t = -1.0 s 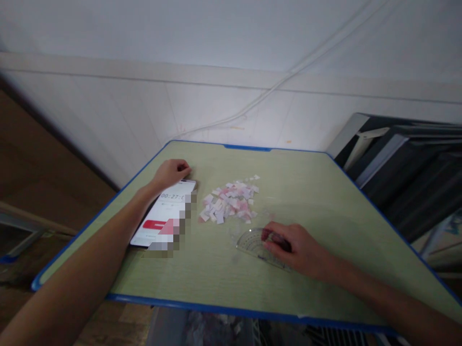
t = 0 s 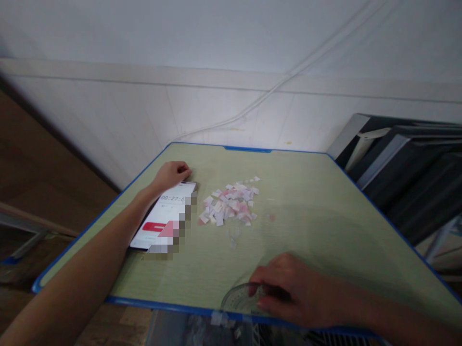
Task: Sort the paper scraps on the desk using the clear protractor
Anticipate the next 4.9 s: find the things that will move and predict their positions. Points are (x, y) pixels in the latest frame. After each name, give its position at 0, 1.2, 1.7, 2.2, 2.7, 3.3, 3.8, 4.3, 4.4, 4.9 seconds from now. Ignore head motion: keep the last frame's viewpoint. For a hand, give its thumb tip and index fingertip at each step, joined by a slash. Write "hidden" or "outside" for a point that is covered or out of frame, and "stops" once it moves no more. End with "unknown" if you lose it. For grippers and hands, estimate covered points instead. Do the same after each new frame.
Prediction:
clear plastic protractor: (250, 303) (257, 233) (243, 249) (239, 290) (262, 285) (269, 301) (271, 303) (274, 303) (274, 306) (271, 305)
white paper scrap: (233, 242) (233, 242) (222, 265) hidden hidden hidden hidden hidden hidden hidden
right hand: (260, 304)/(249, 297) (261, 231)/(257, 227) (246, 246)/(240, 241) (244, 291)/(233, 280) (265, 288)/(269, 287) (276, 304)/(294, 307) (275, 311)/(291, 310) (277, 311)/(285, 310) (277, 314)/(286, 311) (274, 316)/(284, 313)

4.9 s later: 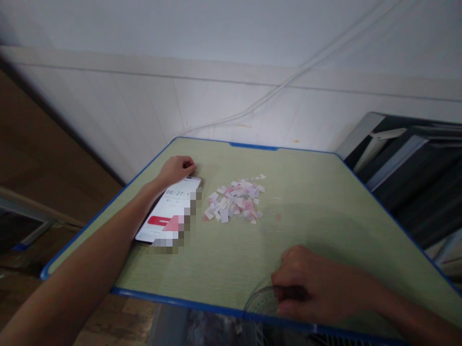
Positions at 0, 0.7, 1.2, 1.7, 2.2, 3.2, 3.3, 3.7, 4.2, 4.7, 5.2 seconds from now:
clear plastic protractor: (274, 304) (275, 305) (275, 306) (272, 309) (270, 311) (272, 312) (273, 311) (272, 311) (266, 272) (279, 241) (286, 215)

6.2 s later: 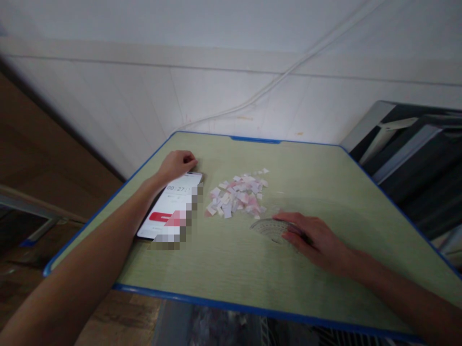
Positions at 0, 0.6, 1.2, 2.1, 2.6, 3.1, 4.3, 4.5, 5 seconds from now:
clear plastic protractor: (276, 234) (288, 218) (282, 225) (277, 231) (279, 229) (280, 220) (307, 260) (318, 278) (311, 231)
white paper scrap: hidden hidden hidden hidden hidden hidden (295, 282) (313, 309) (315, 312)
right hand: (285, 231)/(270, 220) (298, 213)/(282, 208) (289, 217)/(274, 211) (283, 227)/(270, 219) (284, 231)/(270, 220) (286, 222)/(274, 209) (311, 262)/(295, 256) (325, 286)/(305, 281) (312, 233)/(304, 231)

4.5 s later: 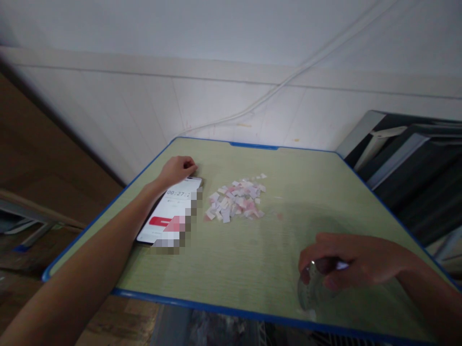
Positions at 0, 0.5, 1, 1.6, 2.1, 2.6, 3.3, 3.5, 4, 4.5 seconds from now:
clear plastic protractor: (315, 283) (308, 235) (292, 218) (305, 239) (295, 253) (293, 230) (286, 239) (284, 239) (284, 237) (285, 233)
pink paper scrap: (280, 217) (280, 217) (277, 230) (282, 258) (271, 273) (263, 248) stops
right hand: (322, 290)/(303, 286) (309, 238)/(301, 235) (290, 221)/(296, 223) (300, 244)/(311, 247) (291, 253)/(301, 258) (292, 232)/(299, 239) (286, 242)/(294, 249) (286, 240)/(293, 248) (286, 240)/(293, 248) (285, 237)/(291, 244)

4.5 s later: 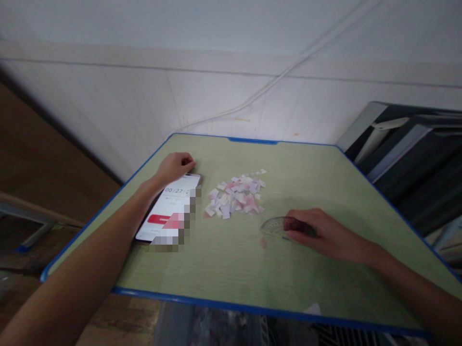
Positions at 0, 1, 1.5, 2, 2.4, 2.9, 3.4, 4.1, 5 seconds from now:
clear plastic protractor: (285, 229) (287, 233) (293, 259) (291, 261) (285, 270) (283, 236) (282, 242) (283, 243) (277, 224)
pink paper scrap: (263, 243) (264, 245) (260, 267) (259, 266) (260, 267) (259, 255) (259, 255) (260, 257) (259, 259)
right hand: (285, 232)/(291, 239) (285, 237)/(293, 242) (293, 263)/(300, 265) (291, 263)/(297, 264) (289, 274)/(292, 271) (283, 241)/(291, 246) (281, 248)/(290, 251) (283, 247)/(292, 250) (275, 229)/(283, 235)

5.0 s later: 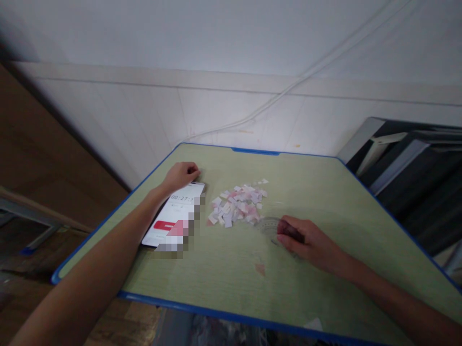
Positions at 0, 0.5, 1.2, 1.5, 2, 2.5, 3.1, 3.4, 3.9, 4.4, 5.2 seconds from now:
clear plastic protractor: (278, 234) (275, 243) (276, 219) (278, 214) (278, 216) (273, 227) (278, 217) (278, 220) (276, 221) (274, 228) (273, 230)
right hand: (276, 239)/(284, 245) (272, 246)/(281, 249) (277, 214)/(276, 224) (278, 213)/(284, 217) (280, 217)/(283, 223) (274, 227)/(275, 230) (282, 218)/(283, 223) (281, 220)/(284, 226) (276, 223)/(282, 227) (275, 230)/(280, 235) (274, 231)/(280, 236)

